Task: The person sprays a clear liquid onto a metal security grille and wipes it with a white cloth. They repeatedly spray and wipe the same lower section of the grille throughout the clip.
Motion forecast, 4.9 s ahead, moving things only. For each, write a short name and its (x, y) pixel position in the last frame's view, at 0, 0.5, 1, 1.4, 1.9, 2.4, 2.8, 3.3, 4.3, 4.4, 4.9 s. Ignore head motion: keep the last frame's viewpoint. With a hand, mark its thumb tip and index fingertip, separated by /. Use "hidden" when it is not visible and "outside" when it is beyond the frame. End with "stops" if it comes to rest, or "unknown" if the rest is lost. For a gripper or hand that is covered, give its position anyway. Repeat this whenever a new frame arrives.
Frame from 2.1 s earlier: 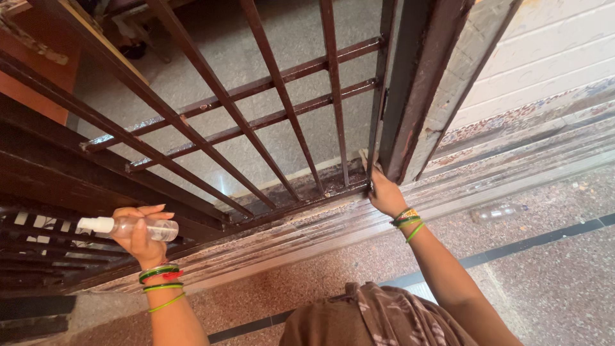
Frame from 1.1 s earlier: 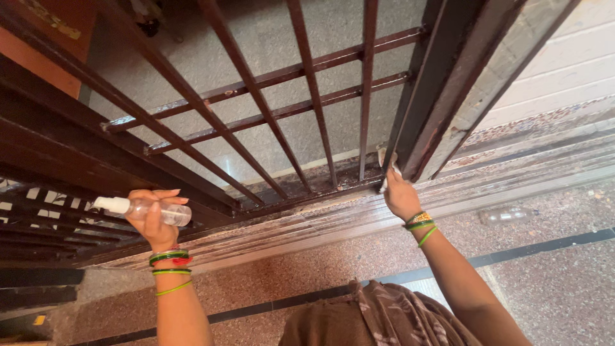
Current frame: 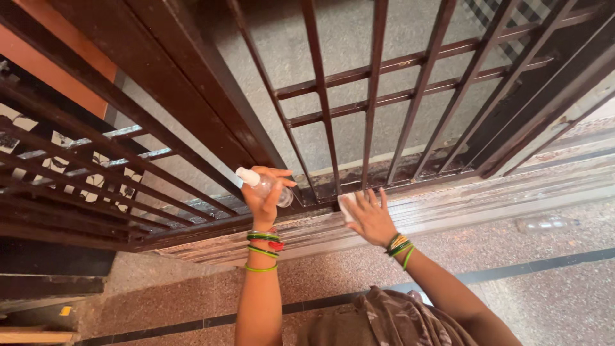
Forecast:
white cloth: (348, 205) (394, 188) (338, 205) (405, 177) (328, 191) (432, 165) (344, 191) (403, 172) (335, 183) (347, 181) (459, 168)
left hand: (278, 181)/(273, 173) (277, 180)/(272, 173) (277, 182)/(273, 176) (278, 181)/(272, 175) (282, 182)/(276, 175) (280, 181)/(275, 174) (282, 181)/(276, 175) (279, 181)/(273, 172) (274, 185)/(264, 180) (271, 183)/(261, 178) (273, 179)/(266, 175)
right hand: (343, 225)/(344, 197) (385, 192)/(410, 186) (336, 218)/(348, 205) (402, 183)/(417, 172) (318, 212)/(319, 182) (415, 176)/(434, 157) (335, 219)/(346, 201) (394, 195)/(399, 190) (332, 208)/(328, 198) (354, 205)/(346, 196) (459, 185)/(468, 163)

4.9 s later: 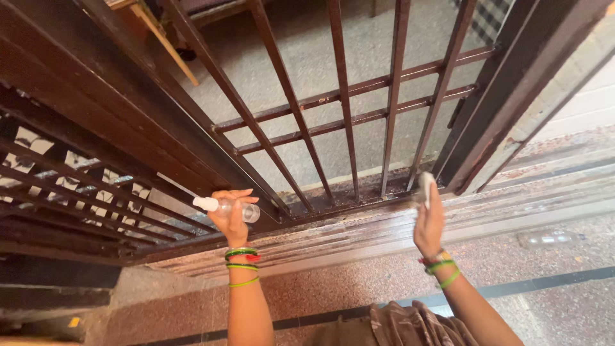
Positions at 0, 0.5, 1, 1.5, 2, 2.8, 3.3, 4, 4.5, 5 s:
clear spray bottle with white nozzle: (229, 209) (236, 205) (236, 206) (239, 206) (238, 193) (238, 163) (236, 165) (232, 166) (234, 163) (244, 160)
white cloth: (425, 187) (424, 124) (404, 184) (385, 134) (374, 184) (352, 175) (366, 197) (327, 206) (310, 184) (297, 184)
left hand: (238, 199)/(232, 195) (245, 197)/(239, 192) (245, 197)/(243, 193) (248, 198)/(243, 193) (256, 185)/(241, 183) (263, 160)/(244, 163) (259, 159)/(244, 162) (256, 160)/(242, 164) (260, 161)/(245, 165) (267, 156)/(250, 158)
right hand: (425, 205)/(433, 182) (441, 112)/(427, 114) (422, 193)/(419, 178) (405, 119)/(394, 124) (389, 184)/(384, 173) (363, 157)/(350, 165) (372, 206)/(363, 189) (329, 189)/(320, 189) (320, 198)/(309, 178) (293, 169)/(290, 175)

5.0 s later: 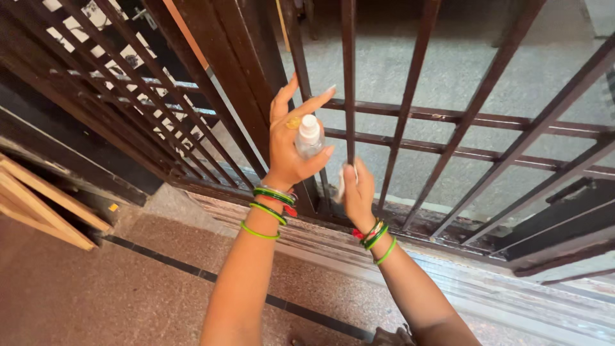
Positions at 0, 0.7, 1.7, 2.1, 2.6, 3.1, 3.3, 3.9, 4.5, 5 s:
clear spray bottle with white nozzle: (308, 137) (264, 175) (254, 175) stops
white cloth: (344, 183) (308, 168) (320, 226) (328, 183) (328, 201) (381, 254) (373, 230) (367, 194) (411, 260) (404, 201)
left hand: (332, 145)/(315, 138) (278, 175)/(276, 168) (268, 173)/(267, 168) stops
right hand: (348, 167)/(342, 171) (311, 174)/(316, 159) (321, 238)/(324, 221) (340, 198)/(343, 180) (340, 195)/(331, 197) (395, 265)/(392, 246) (385, 229)/(381, 212) (381, 191)/(366, 195) (430, 271)/(422, 248) (420, 199)/(406, 196)

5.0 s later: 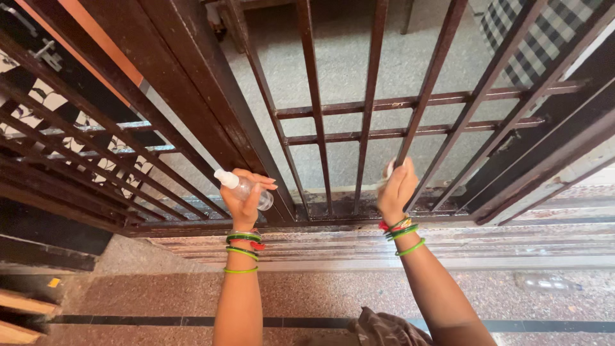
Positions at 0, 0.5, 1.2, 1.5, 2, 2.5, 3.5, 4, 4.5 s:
white cloth: (390, 170) (434, 212) (412, 192) (406, 199) (460, 233) (464, 159) (504, 153) (476, 203) (459, 233)
right hand: (404, 163)/(389, 166) (466, 222)/(443, 202) (436, 174)/(420, 174) (416, 195)/(406, 193) (485, 238)/(483, 222) (501, 139)/(483, 135) (541, 137)/(536, 112) (467, 174)/(461, 178) (458, 235)/(454, 227)

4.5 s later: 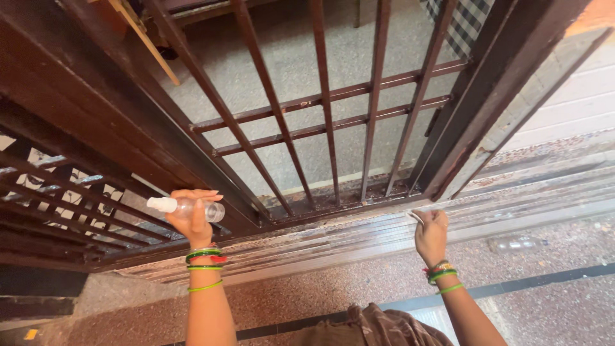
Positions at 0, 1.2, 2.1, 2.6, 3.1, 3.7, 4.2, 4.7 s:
clear spray bottle with white nozzle: (187, 209) (203, 216) (252, 200) (260, 194) stops
white cloth: (419, 216) (404, 180) (399, 185) (379, 204) (373, 193) (352, 210) (354, 221) (378, 209)
left hand: (199, 198)/(193, 194) (210, 205)/(206, 201) (268, 200)/(255, 193) (276, 193)/(256, 181) (275, 191)/(255, 184) (276, 197)/(261, 188) stops
right hand: (419, 218)/(414, 210) (409, 198)/(408, 182) (391, 211)/(392, 181) (369, 238)/(375, 206) (373, 229)/(372, 193) (347, 243)/(351, 209) (351, 248)/(353, 219) (351, 226)/(362, 203)

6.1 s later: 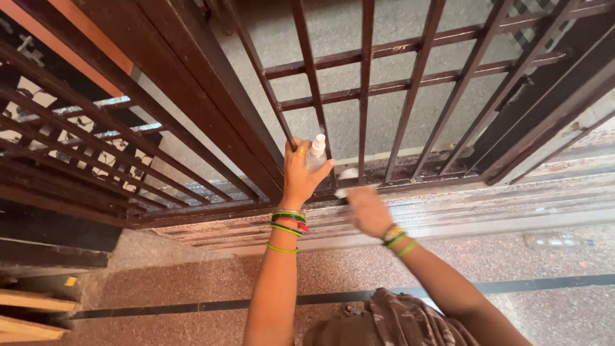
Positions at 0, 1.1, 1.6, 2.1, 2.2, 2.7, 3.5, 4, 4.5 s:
clear spray bottle with white nozzle: (316, 157) (312, 157) (309, 165) (313, 166) (316, 166) (316, 164) (214, 129) (220, 134) (225, 134)
white cloth: (345, 185) (403, 185) (346, 174) (406, 165) (432, 158) (420, 163) (401, 169) (320, 177) (427, 182)
left hand: (332, 162)/(313, 148) (328, 161)/(310, 149) (325, 166)/(313, 153) (328, 167)/(315, 157) (331, 168)/(319, 161) (332, 165)/(316, 156) (237, 121)/(229, 120) (237, 124)/(231, 124) (244, 128)/(235, 128)
right hand: (348, 213)/(349, 191) (374, 210)/(384, 182) (338, 219)/(344, 191) (396, 198)/(411, 188) (412, 189)/(433, 190) (312, 209)/(307, 188) (405, 209)/(404, 179) (330, 209)/(319, 184) (450, 197)/(434, 184)

